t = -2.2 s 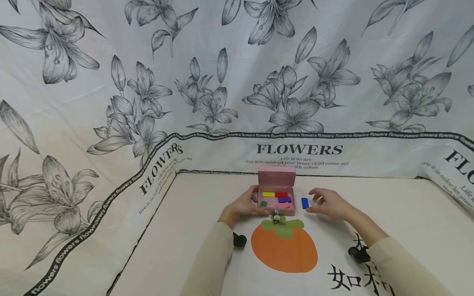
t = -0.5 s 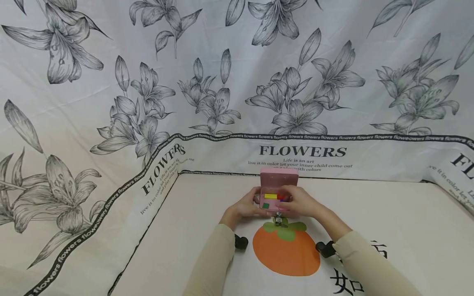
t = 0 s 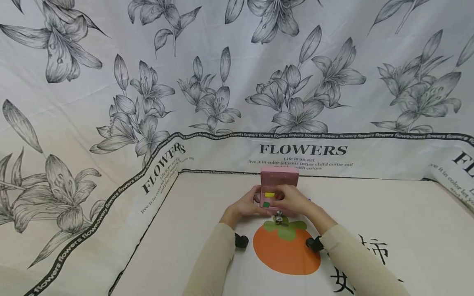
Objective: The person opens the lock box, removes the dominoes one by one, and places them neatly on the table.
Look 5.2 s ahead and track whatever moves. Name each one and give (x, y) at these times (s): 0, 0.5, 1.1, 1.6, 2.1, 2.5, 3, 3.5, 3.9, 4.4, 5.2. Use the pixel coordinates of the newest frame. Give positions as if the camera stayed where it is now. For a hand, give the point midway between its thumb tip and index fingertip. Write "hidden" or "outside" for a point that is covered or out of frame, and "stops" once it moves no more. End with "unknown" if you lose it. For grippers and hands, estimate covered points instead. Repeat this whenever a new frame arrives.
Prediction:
green domino: (267, 204) (267, 204) (266, 203) (265, 203) (265, 202) (265, 202) (265, 201) (265, 201) (267, 197) (275, 196) (287, 196)
right hand: (276, 198) (274, 202) (274, 202) (273, 202) (272, 203) (271, 204) (271, 204) (271, 202) (273, 200) (279, 196) (292, 197)

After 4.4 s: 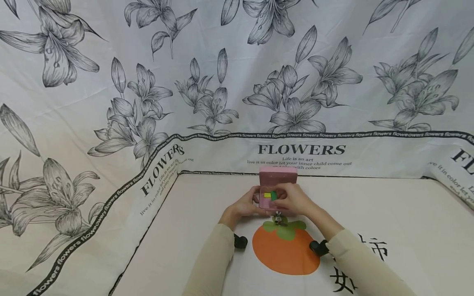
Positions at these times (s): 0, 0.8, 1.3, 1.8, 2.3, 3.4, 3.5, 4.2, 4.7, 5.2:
green domino: (274, 196) (286, 196) (295, 199) (305, 200) (313, 202) stops
right hand: (277, 196) (290, 197) (299, 200) (309, 202) (318, 204) (319, 204) (319, 204) (322, 203) (323, 202) (314, 201)

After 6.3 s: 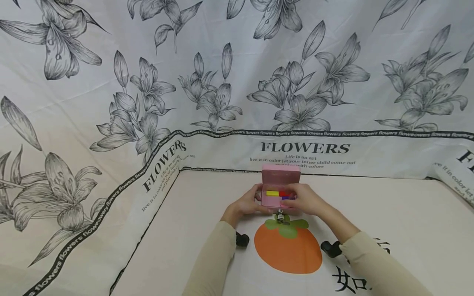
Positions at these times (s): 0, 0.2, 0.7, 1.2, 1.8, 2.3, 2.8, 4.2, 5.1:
yellow domino: (273, 193) (273, 193) (272, 194) (271, 198) (269, 199) (268, 199) (268, 198) (292, 192) (320, 200)
right hand: (288, 196) (283, 196) (276, 194) (279, 197) (276, 199) (274, 200) (274, 199) (297, 194) (325, 202)

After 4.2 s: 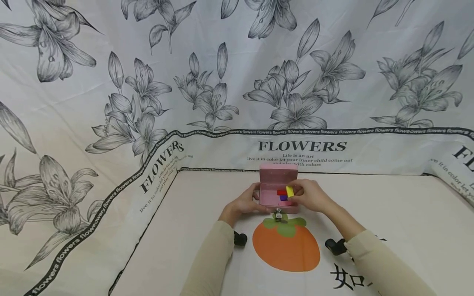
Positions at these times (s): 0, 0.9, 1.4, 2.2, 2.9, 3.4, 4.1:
yellow domino: (290, 191) (318, 198) (325, 199) stops
right hand: (294, 192) (322, 200) (330, 202) (330, 201) (330, 201) (332, 200) (327, 196)

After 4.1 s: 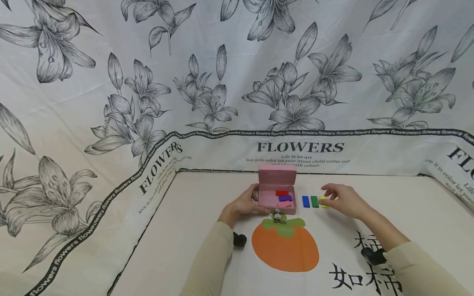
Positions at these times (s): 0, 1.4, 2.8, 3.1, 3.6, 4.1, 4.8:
red domino: (282, 193) (282, 193) (266, 194) stops
right hand: (325, 196) (288, 197) (273, 195) (272, 196) stops

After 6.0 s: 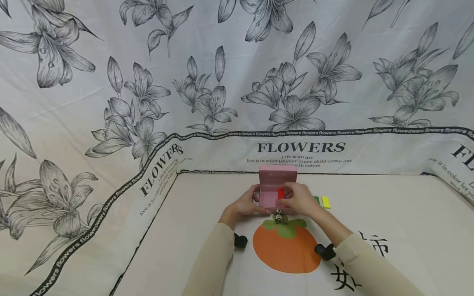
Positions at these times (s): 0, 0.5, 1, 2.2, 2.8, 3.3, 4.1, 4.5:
red domino: (281, 193) (291, 194) (306, 197) (334, 200) stops
right hand: (285, 194) (294, 196) (311, 200) (338, 202) (340, 202) stops

